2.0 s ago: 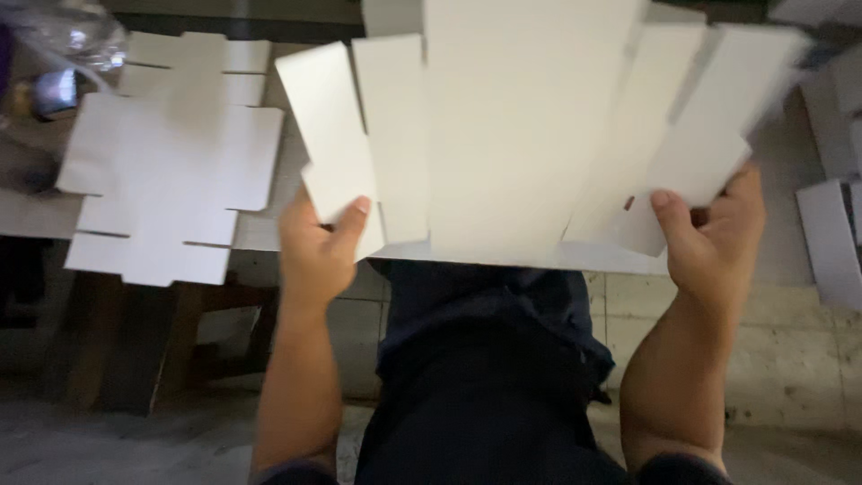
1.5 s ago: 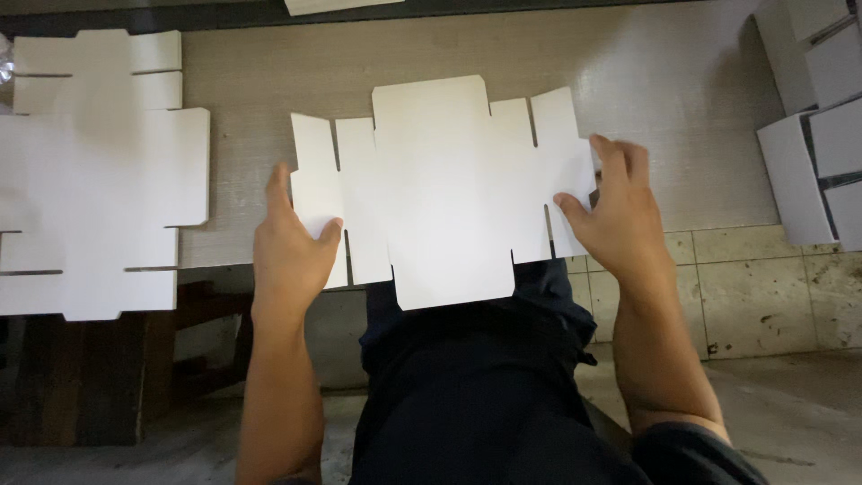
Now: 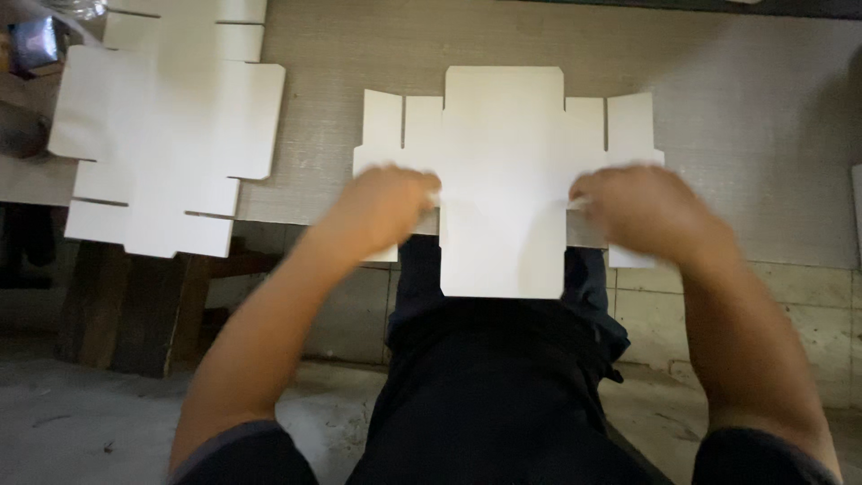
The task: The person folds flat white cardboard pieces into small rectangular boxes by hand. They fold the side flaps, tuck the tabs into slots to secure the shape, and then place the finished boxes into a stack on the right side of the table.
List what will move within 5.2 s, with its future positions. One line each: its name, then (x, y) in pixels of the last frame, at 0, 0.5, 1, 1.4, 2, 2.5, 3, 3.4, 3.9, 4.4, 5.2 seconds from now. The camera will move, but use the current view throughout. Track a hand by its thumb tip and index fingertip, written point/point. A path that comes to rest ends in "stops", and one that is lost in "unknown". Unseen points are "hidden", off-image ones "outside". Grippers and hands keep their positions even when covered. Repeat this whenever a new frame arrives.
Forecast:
white cardboard box blank: (504, 175) (504, 174) (508, 172) (507, 168) (505, 176) (503, 174) (503, 175) (506, 174) (506, 170) (512, 154) (513, 147)
left hand: (420, 206)/(424, 201) (425, 251)/(427, 221) (386, 235)/(399, 214) (388, 190)/(395, 181) (409, 294)/(420, 220) (426, 299)/(428, 234) (438, 231)/(454, 213) (442, 223)/(464, 194) (456, 189)/(444, 132) (480, 213)/(491, 206) (480, 206)/(488, 175)
right hand: (590, 207)/(579, 208) (605, 268)/(598, 214) (629, 235)/(620, 217) (629, 196)/(621, 183) (597, 310)/(615, 224) (564, 251)/(548, 228) (565, 241)/(555, 222) (573, 249)/(549, 195) (559, 184)/(571, 165) (562, 225)/(550, 205) (540, 212)/(536, 186)

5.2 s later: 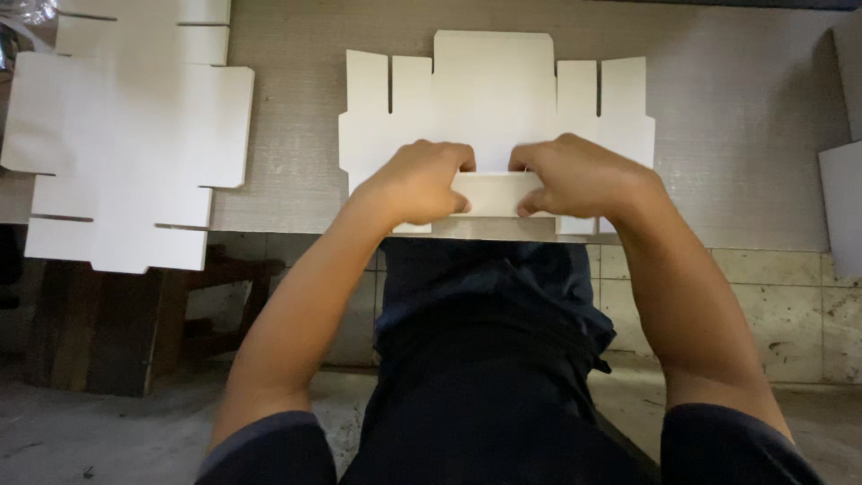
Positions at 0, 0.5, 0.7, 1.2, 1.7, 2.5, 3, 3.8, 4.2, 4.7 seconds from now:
white cardboard box blank: (496, 144) (497, 141) (503, 138) (500, 140) (499, 142) (501, 137) (501, 140) (499, 140) (500, 139) (517, 151)
left hand: (465, 205)/(471, 173) (462, 199)/(469, 151) (467, 179)/(482, 180) (461, 185)/(477, 180) (464, 154)/(476, 163) (477, 190)/(471, 192) (463, 157)/(458, 169) (466, 167)/(469, 177) (474, 193)/(467, 186) (487, 236)/(502, 226)
right hand: (525, 209)/(520, 183) (528, 209)/(530, 163) (533, 209)/(532, 180) (536, 201)/(534, 180) (536, 174)/(524, 164) (511, 194)/(517, 194) (527, 217)/(530, 205) (523, 177)/(522, 184) (564, 173)/(551, 160) (617, 225)/(616, 194)

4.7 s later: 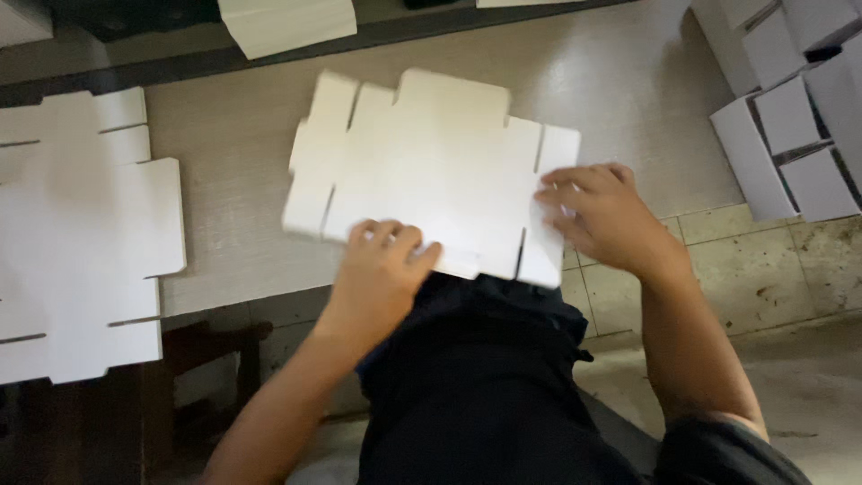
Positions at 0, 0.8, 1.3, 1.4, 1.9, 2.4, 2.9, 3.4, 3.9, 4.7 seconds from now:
white cardboard box blank: (434, 179) (418, 159) (415, 159) (416, 160) (419, 159) (420, 159) (414, 162) (418, 160) (419, 159) (439, 163)
left hand: (424, 263)/(436, 251) (416, 243)/(425, 220) (411, 235)/(421, 215) (411, 236)/(421, 214) (411, 221)/(423, 217) (421, 236)/(429, 235) (407, 219)/(417, 212) (411, 224)/(419, 216) (414, 234)/(423, 238) (450, 281)/(467, 266)
right hand: (543, 225)/(537, 196) (446, 235)/(451, 216) (450, 225)/(444, 208) (450, 222)/(448, 211) (445, 216)/(454, 215) (449, 234)/(458, 232) (460, 262)/(466, 244) (454, 212)/(456, 209) (474, 238)/(467, 225) (530, 186)/(518, 172)

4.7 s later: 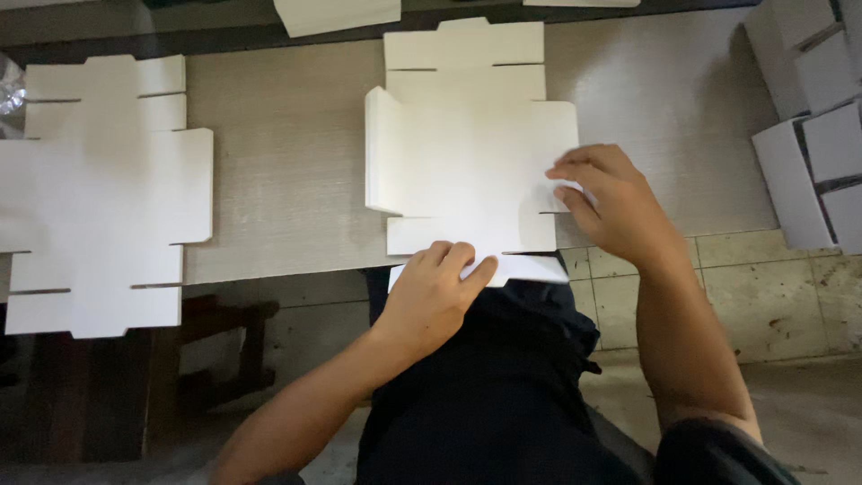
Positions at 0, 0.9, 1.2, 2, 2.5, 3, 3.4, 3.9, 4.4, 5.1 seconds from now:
white cardboard box blank: (471, 158) (441, 191) (438, 193) (447, 215) (445, 215) (445, 209) (446, 214) (446, 207) stops
left hand: (471, 277)/(489, 263) (324, 193)/(324, 176) (284, 227)/(324, 186) (337, 291)/(346, 251) (330, 259)/(345, 247) (369, 322)/(347, 275) (385, 281)/(385, 261) (368, 234)/(378, 220) (384, 283)/(387, 263) (413, 285)/(396, 243)
right hand: (560, 189)/(550, 174) (501, 263)/(499, 234) (527, 245)/(522, 223) (566, 261)/(555, 232) (569, 224)/(559, 217) (548, 297)/(542, 227) (529, 264)/(523, 239) (521, 214)/(513, 210) (541, 274)/(529, 241) (502, 274)/(496, 253)

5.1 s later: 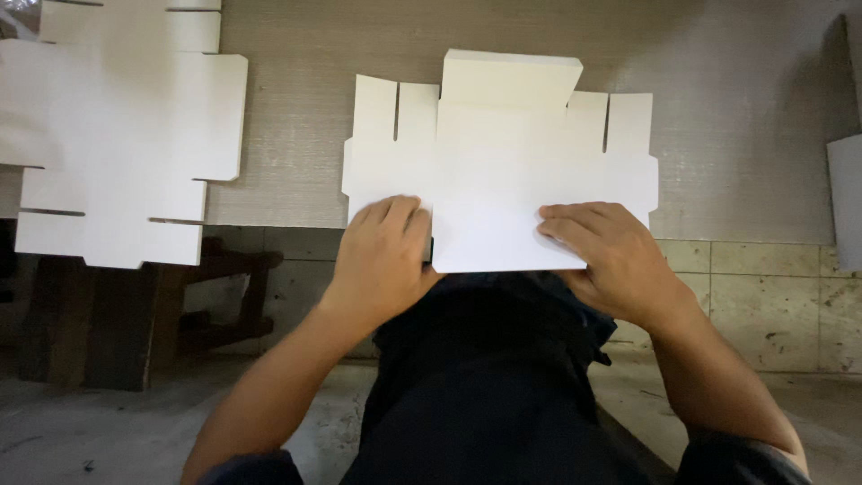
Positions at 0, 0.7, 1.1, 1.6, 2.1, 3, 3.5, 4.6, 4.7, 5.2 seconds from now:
white cardboard box blank: (501, 172) (503, 167) (504, 141) (500, 137) stops
left hand: (447, 253)/(435, 207) (453, 186)/(442, 155) (466, 170)/(483, 113) (487, 195)/(485, 194) (477, 204)/(479, 185) (477, 181)/(484, 164) (472, 168)/(486, 163) (472, 165)/(481, 167) (470, 158)/(475, 171) (486, 166)/(486, 169)
right hand: (543, 254)/(541, 231) (547, 181)/(578, 183) (553, 173)/(562, 167) (536, 200)/(534, 197) (529, 198)/(518, 184) (532, 196)/(539, 153) (541, 174)/(536, 147) (545, 162)/(531, 161) (541, 159)/(528, 159) (524, 166)/(527, 169)

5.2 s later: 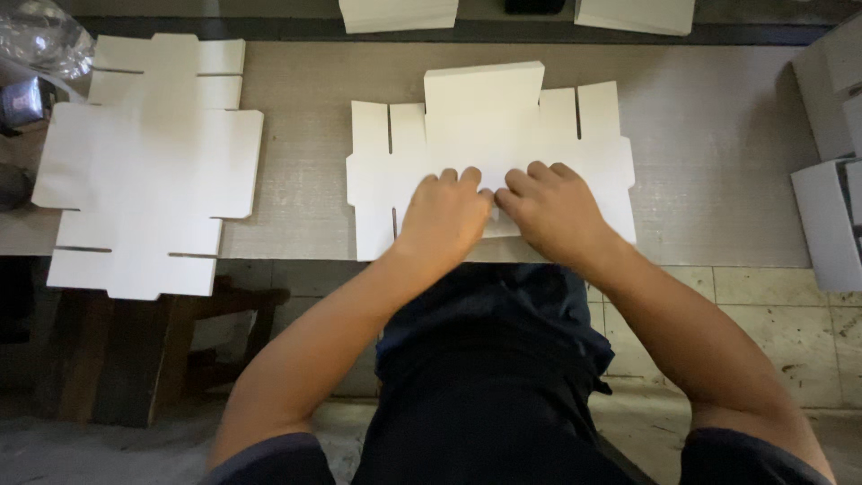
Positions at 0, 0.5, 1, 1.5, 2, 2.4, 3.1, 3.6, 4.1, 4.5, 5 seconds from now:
white cardboard box blank: (489, 171) (491, 171) (489, 167) (501, 162) (505, 166) (527, 192) (493, 194) (482, 189) (481, 197) (487, 205) (485, 208)
left hand: (474, 200)/(475, 203) (469, 220)/(471, 210) (469, 195)/(464, 195) (451, 194)/(472, 192) (497, 203)/(501, 204) (500, 233)/(506, 234) (507, 326)/(502, 285) (479, 275)/(478, 265) (497, 298)/(488, 272) (502, 325)/(508, 315) (349, 222)/(313, 185)
right hand: (510, 200)/(513, 202) (515, 236)/(509, 215) (530, 216)/(528, 211) (545, 188)/(526, 181) (550, 207)/(540, 206) (558, 236)/(549, 221) (540, 263)/(535, 267) (576, 297)/(598, 253) (563, 270)/(568, 258) (566, 293)/(578, 261) (618, 217)/(637, 195)

